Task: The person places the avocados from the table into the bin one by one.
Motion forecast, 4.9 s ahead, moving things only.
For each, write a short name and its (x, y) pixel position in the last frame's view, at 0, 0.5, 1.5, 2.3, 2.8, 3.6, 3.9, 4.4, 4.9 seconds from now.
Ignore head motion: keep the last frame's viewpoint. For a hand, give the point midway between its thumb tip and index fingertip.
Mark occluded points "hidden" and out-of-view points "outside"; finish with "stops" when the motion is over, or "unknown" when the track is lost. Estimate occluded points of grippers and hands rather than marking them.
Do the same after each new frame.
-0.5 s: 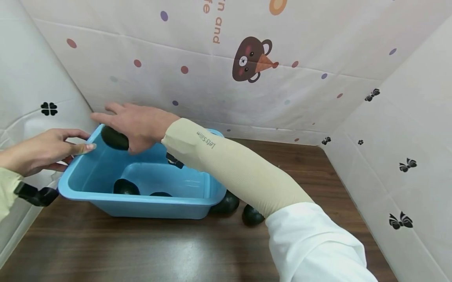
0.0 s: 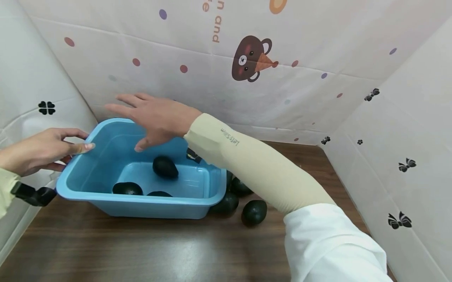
dark green avocado: (254, 212) (254, 212) (254, 212) (252, 216) (255, 211) (262, 198) (266, 185) (263, 171) (238, 152)
right hand: (118, 130) (174, 122) (250, 198) (245, 215) (248, 211) (252, 197) (256, 184) (251, 169) (225, 152)

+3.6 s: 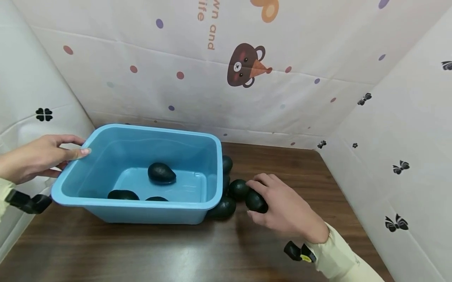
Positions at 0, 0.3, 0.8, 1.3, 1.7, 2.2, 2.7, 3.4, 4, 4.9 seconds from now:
dark green avocado: (257, 201) (261, 187) (257, 173) (232, 154) (209, 146) (168, 138) (133, 134) (112, 138) (109, 141) (136, 168)
right hand: (248, 200) (252, 187) (246, 172) (220, 155) (197, 148) (157, 142) (124, 140) (103, 144) (101, 147) (86, 139)

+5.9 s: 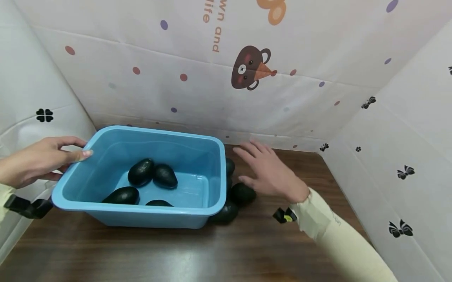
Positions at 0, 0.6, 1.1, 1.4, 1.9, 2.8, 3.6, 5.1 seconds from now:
dark green avocado: (243, 193) (241, 194) (243, 195) (246, 191) (254, 179) (251, 156) (235, 157) (176, 153)
right hand: (236, 166) (238, 198) (241, 200) (245, 198) (252, 185) (249, 164) (232, 163) (170, 160)

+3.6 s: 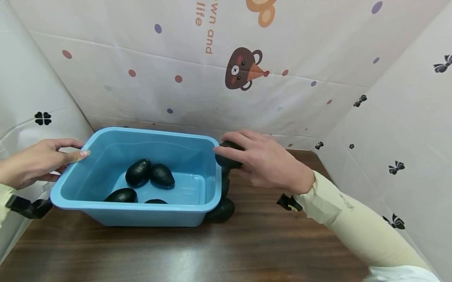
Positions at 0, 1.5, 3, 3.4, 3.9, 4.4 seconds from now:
dark green avocado: (229, 155) (171, 152) (152, 190) stops
right hand: (225, 161) (165, 159) (141, 143) (184, 137) (231, 154) (222, 201)

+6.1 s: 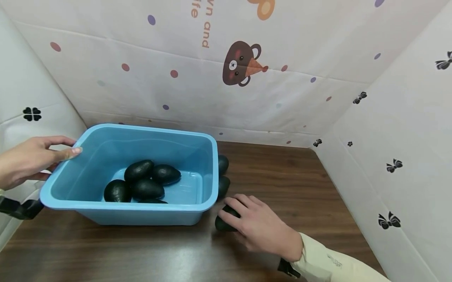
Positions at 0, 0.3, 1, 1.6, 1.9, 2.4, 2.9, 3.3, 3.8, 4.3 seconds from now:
dark green avocado: (228, 219) (233, 216) (222, 191) (199, 172) (184, 165) (148, 160) (112, 169) (114, 189) stops
right hand: (227, 227) (233, 223) (220, 198) (195, 179) (181, 172) (144, 166) (106, 173) (100, 168) (147, 161) (212, 157)

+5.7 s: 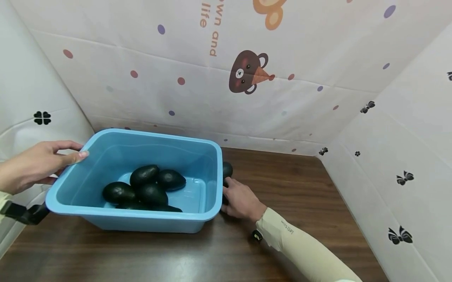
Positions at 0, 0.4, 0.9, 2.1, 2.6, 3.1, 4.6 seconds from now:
dark green avocado: (225, 197) (229, 191) (234, 183) (242, 161) (224, 159) (194, 166) (179, 195)
right hand: (218, 199) (223, 193) (231, 187) (235, 165) (218, 169) (187, 177) (202, 169)

